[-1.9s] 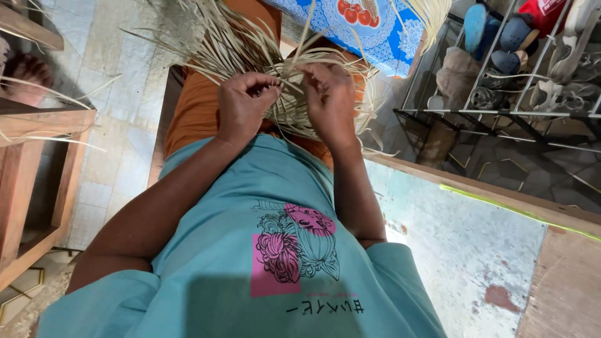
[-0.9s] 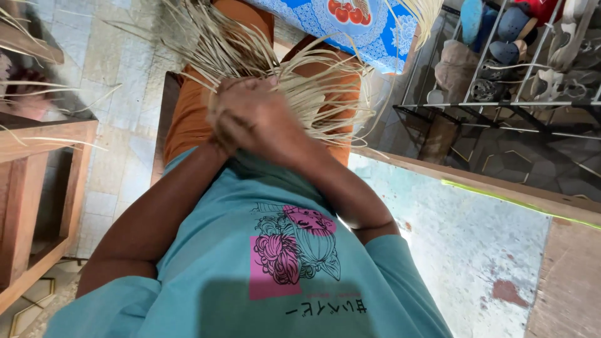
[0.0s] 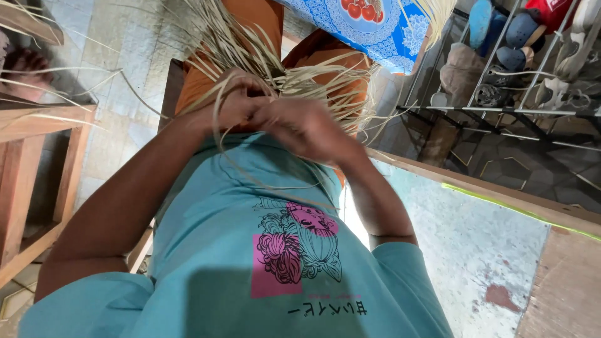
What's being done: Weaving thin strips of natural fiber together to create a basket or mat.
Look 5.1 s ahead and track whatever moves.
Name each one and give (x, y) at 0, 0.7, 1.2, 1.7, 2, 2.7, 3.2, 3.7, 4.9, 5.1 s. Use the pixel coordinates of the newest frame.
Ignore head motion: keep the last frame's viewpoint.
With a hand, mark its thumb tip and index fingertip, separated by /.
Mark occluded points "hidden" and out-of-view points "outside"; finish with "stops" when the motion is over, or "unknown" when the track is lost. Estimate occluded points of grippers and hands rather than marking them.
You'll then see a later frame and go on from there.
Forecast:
partly woven straw basket with loose fiber strips: (289, 84) (282, 102) (297, 79) (289, 73) (294, 75) (289, 73) (277, 65) (284, 70) (282, 70) (288, 66)
left hand: (282, 100)/(273, 104) (191, 127)/(185, 123) (279, 84)/(277, 85) (274, 71)/(268, 67) (275, 71)/(275, 75) (268, 78)/(270, 80) (274, 97)/(269, 93) (279, 86)/(273, 83) (275, 81)/(270, 84) (273, 79)/(273, 84)
right hand: (267, 131)/(254, 123) (294, 138)/(310, 97) (304, 109)/(318, 80) (293, 94)/(317, 62) (301, 95)/(323, 63) (284, 102)/(276, 97) (274, 80)/(269, 77) (287, 76)/(300, 80) (282, 82)/(278, 76) (277, 97)/(276, 101)

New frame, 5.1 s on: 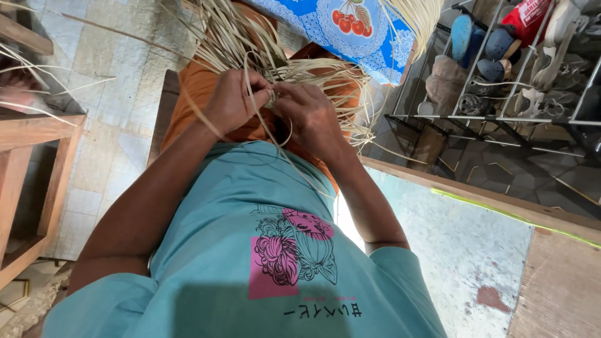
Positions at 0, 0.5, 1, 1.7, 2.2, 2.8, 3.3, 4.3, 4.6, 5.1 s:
partly woven straw basket with loose fiber strips: (284, 75) (286, 80) (285, 84) (279, 82) (278, 83) (288, 88) (288, 84) (287, 82) (282, 84) (289, 84)
left hand: (269, 88)/(269, 93) (267, 85)/(268, 92) (268, 93)/(267, 99) (268, 96)/(273, 94) (271, 94)/(271, 98) (273, 90)/(272, 99) (273, 92)/(270, 101) (277, 93)/(278, 90) (274, 96)/(269, 103) (281, 83)/(271, 99)
right hand: (274, 106)/(273, 109) (292, 99)/(292, 111) (277, 114)/(280, 114) (281, 87)/(283, 81) (279, 72)/(281, 77) (301, 100)/(312, 113) (282, 108)/(284, 109) (284, 88)/(286, 83) (293, 73)/(282, 73) (283, 113)/(289, 112)

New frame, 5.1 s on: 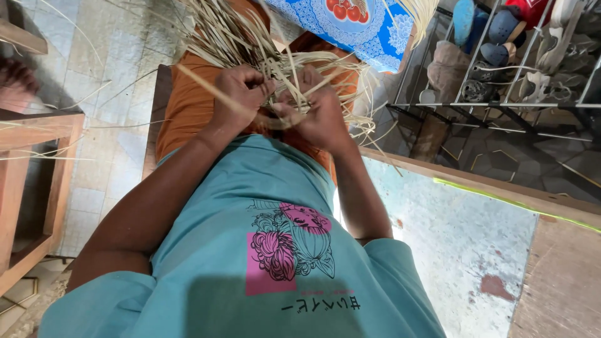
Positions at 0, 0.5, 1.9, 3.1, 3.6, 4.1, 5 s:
partly woven straw basket with loose fiber strips: (284, 75) (288, 82) (278, 77) (303, 71) (292, 83) (276, 77) (276, 79)
left hand: (275, 74)/(266, 92) (276, 82)/(266, 95) (279, 70)/(266, 61) (282, 62)/(273, 82) (274, 73)/(272, 87) (266, 76)/(266, 92) (262, 88)/(258, 92)
right hand: (277, 105)/(284, 104) (483, 34)/(426, 86) (287, 69)/(276, 62) (227, 91)/(228, 91) (176, 145)/(179, 134) (274, 89)/(276, 78) (288, 100)/(295, 86)

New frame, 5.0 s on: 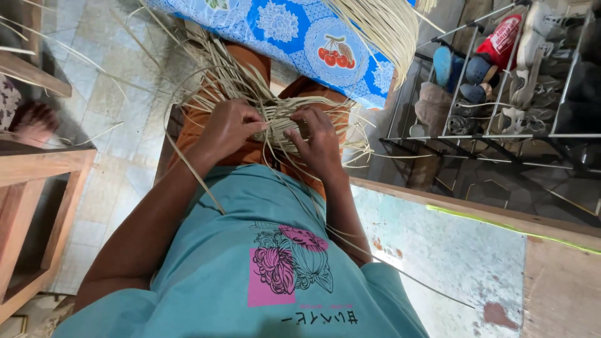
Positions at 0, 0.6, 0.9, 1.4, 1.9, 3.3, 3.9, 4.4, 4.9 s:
right hand: (286, 132)/(293, 120) (285, 132)/(295, 121) (286, 132)/(295, 122) (290, 131)/(299, 121) (274, 132)/(289, 151) (256, 129)/(256, 125) (277, 107)/(278, 117) (287, 131)/(270, 135) (265, 115)/(263, 117)

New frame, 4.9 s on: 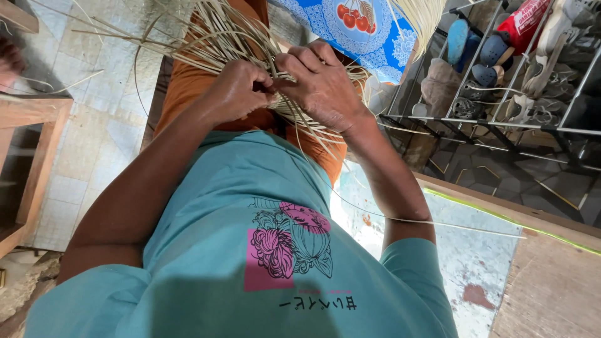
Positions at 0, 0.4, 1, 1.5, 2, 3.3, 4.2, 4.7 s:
partly woven straw basket with loose fiber strips: (279, 77) (281, 79) (291, 85) (276, 74) (285, 79) (279, 81) (287, 81) (287, 81)
right hand: (278, 78)/(276, 80) (286, 82)/(297, 88) (335, 79)/(323, 72) (272, 89)/(277, 89) (286, 105)/(283, 116) (273, 67)/(273, 84) (278, 107)/(285, 113) (292, 107)/(295, 107)

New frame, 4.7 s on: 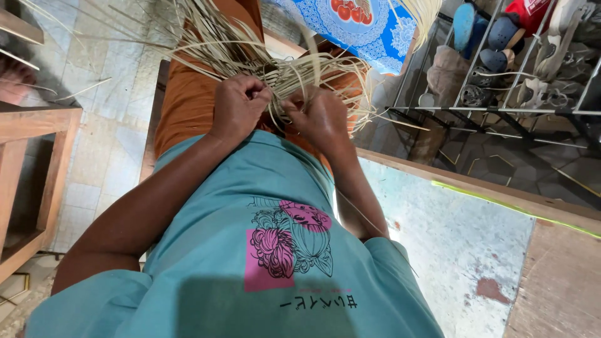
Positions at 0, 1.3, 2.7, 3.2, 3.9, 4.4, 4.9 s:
partly woven straw basket with loose fiber strips: (282, 79) (279, 80) (295, 81) (291, 85) (293, 86) (279, 82) (283, 85)
left hand: (266, 87)/(266, 91) (269, 91)/(257, 104) (280, 80)/(264, 83) (279, 78)/(263, 95) (284, 82)/(268, 79) (282, 83)/(269, 95) (286, 84)/(275, 82)
right hand: (288, 105)/(291, 104) (282, 90)/(282, 85) (284, 122)/(287, 115) (514, 60)/(508, 44) (399, 103)/(380, 119) (282, 80)/(275, 74) (287, 76)/(281, 74)

